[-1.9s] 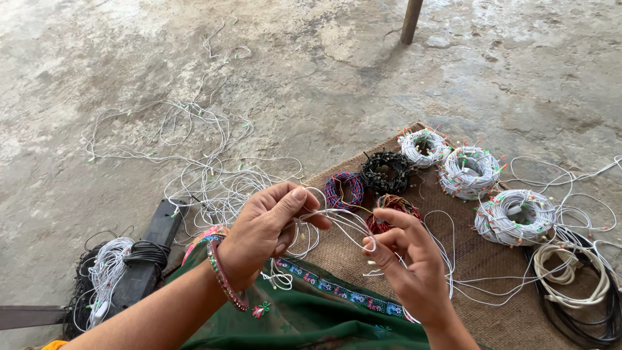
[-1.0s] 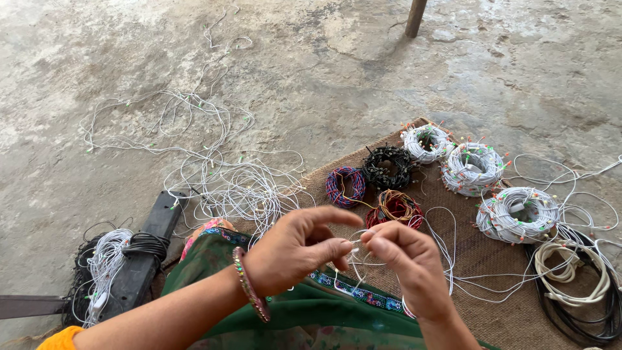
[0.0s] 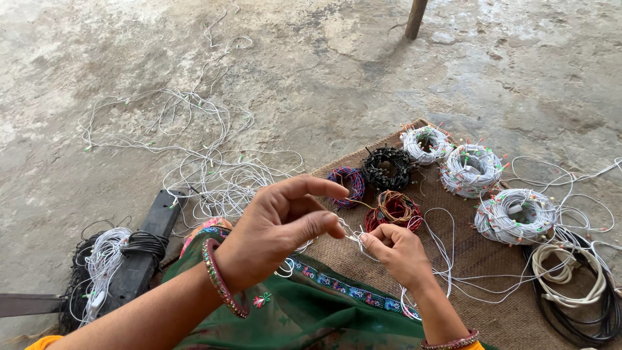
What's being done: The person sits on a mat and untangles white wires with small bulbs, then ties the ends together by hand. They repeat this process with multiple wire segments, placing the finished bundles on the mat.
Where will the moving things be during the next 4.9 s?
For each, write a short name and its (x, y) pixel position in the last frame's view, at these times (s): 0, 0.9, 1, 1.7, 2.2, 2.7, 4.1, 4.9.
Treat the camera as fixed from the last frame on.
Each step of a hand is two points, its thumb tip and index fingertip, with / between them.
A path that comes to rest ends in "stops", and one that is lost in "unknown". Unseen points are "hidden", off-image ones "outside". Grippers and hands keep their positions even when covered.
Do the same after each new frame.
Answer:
loose white wire string with small bulbs: (354, 235) (357, 221) (358, 221) (350, 228) (349, 223) (330, 221) outside (133, 294)
left hand: (333, 219)/(344, 196) (312, 202)/(323, 192) (310, 200)/(322, 192) (310, 198)/(324, 191) (315, 203)/(329, 194) (265, 155)/(281, 151) unknown
right hand: (364, 237)/(365, 245) (380, 239)/(381, 209) (379, 242)/(382, 206) (361, 257)/(359, 228) (366, 251)/(365, 226) (333, 259)/(327, 243) outside outside

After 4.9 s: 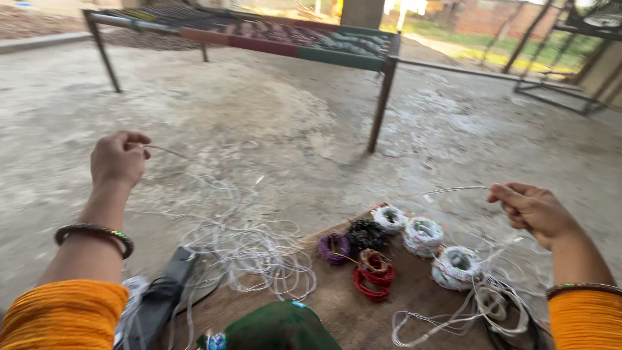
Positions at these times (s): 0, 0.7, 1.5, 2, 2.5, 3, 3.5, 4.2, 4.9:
loose white wire string with small bulbs: (255, 248) (364, 260) (350, 214) (301, 218) (336, 253) (413, 206) (362, 226) (364, 242) (385, 227)
left hand: (137, 143)/(149, 141) (355, 240)/(357, 235) (292, 187)/(296, 194) (188, 134)/(194, 138) (385, 290)/(395, 296) (391, 135)/(397, 109) (381, 251)/(371, 257) (296, 199)/(290, 194) (332, 216)/(332, 226)
right hand: (496, 186)/(491, 202) (387, 244)/(391, 249) (401, 245)/(400, 247) (432, 239)/(429, 244) (433, 253)/(435, 260) (410, 237)/(405, 231) (379, 258)/(376, 251) (412, 246)/(412, 249) (435, 247)/(431, 245)

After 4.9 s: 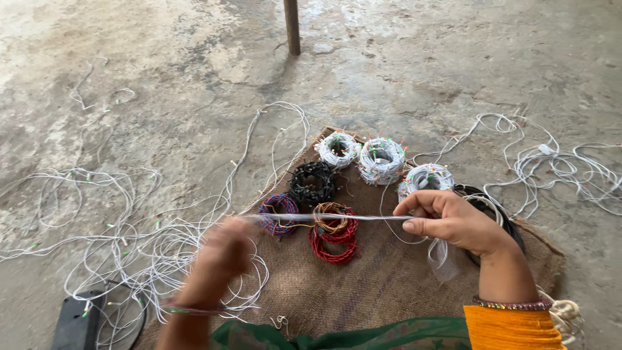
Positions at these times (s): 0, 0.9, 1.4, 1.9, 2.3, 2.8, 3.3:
loose white wire string with small bulbs: (326, 217) (254, 265) (289, 257) (344, 226) (388, 279) (490, 294) (432, 282)
left hand: (239, 226)/(245, 240) outside (321, 287)/(327, 290) (284, 278)/(275, 283) (296, 288)/(289, 293) (342, 295)/(337, 293) (357, 280)/(359, 290)
right hand: (404, 227)/(396, 220) (424, 236)/(419, 226) (317, 304)/(296, 249) (443, 212)/(447, 212) (526, 260)/(505, 242) outside (564, 263)/(566, 261)

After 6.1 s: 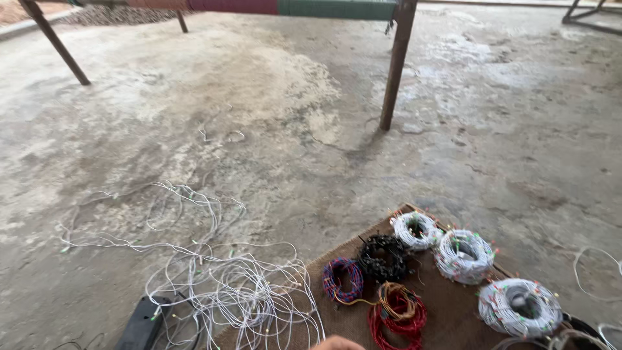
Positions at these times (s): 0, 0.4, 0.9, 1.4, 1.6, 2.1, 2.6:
loose white wire string with small bulbs: (248, 292) (390, 330) (382, 309) (347, 307) (406, 302) (418, 321) (379, 323)
right hand: (451, 336)/(454, 346) (459, 320)/(450, 339) outside outside/(568, 342) outside outside outside

